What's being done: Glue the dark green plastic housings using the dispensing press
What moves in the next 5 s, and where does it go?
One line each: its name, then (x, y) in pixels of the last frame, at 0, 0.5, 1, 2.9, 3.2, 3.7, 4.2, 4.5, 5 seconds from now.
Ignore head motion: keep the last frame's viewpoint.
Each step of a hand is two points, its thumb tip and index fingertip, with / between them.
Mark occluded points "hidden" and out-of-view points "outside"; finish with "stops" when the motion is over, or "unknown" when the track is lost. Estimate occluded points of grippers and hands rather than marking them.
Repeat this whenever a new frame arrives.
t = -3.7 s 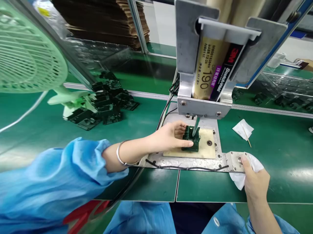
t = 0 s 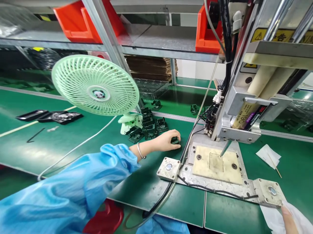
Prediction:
dark green plastic housing: (175, 140) (168, 147) (172, 141) (217, 159) stops
white wiping cloth: hidden hidden (285, 224) (285, 202) (284, 202) (282, 202) stops
left hand: (179, 146)/(179, 142) (170, 144)/(171, 131) (174, 147)/(174, 137) (175, 156)/(176, 156) stops

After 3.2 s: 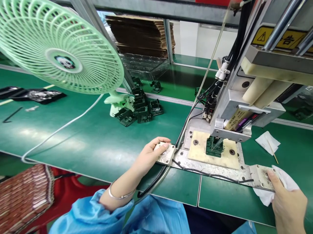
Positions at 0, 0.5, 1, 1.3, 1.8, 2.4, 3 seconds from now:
left hand: (170, 143)/(169, 142) (170, 143)/(168, 142) (171, 143)/(169, 141) (170, 143)/(169, 142) (170, 142)/(169, 141) (171, 143)/(168, 142) (174, 145)/(168, 135)

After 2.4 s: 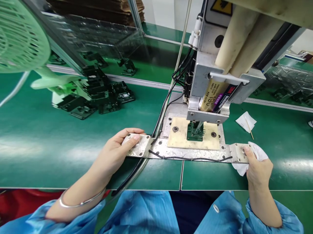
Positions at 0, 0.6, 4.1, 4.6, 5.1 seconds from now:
dark green plastic housing: (195, 131) (195, 131) (161, 67) (168, 74) (168, 74)
dark green plastic housing: (127, 67) (127, 67) (127, 67) (134, 55) (158, 102)
white wiping cloth: (250, 159) (249, 159) hidden hidden (251, 173)
left hand: (143, 134)/(142, 133) (148, 136)/(141, 125) (165, 68)/(162, 63) (148, 64)/(142, 56) (162, 107)/(164, 97)

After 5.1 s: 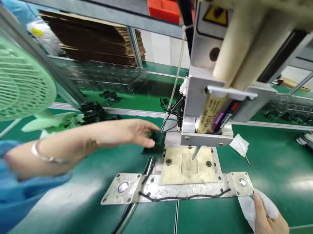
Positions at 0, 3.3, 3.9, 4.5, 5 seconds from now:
dark green plastic housing: (154, 143) (191, 163) stops
white wiping cloth: (257, 208) (249, 194) (250, 194) (253, 192) (253, 192)
left hand: (157, 144)/(161, 131) (134, 172)/(136, 172) stops
right hand: (255, 196)/(255, 197) (244, 176)/(245, 176) (245, 176)/(246, 174) (247, 175)/(247, 175) (248, 176)/(248, 174)

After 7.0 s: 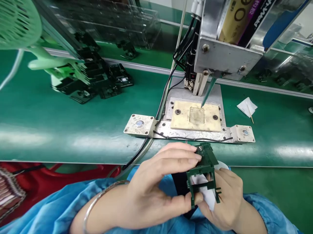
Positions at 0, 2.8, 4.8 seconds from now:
dark green plastic housing: (203, 172) (170, 41) hidden
dark green plastic housing: (128, 51) (165, 106) (197, 113)
white wiping cloth: (208, 190) (249, 149) hidden
left hand: (195, 196)/(201, 164) (167, 101)/(167, 90) (139, 118)/(142, 114)
right hand: (200, 191)/(195, 192) (250, 136)/(247, 139) unknown

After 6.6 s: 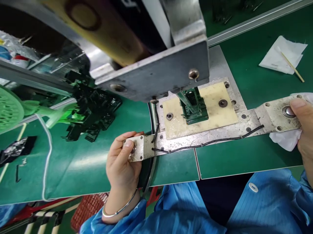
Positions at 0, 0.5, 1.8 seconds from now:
white wiping cloth: (291, 133) (302, 122) (300, 121)

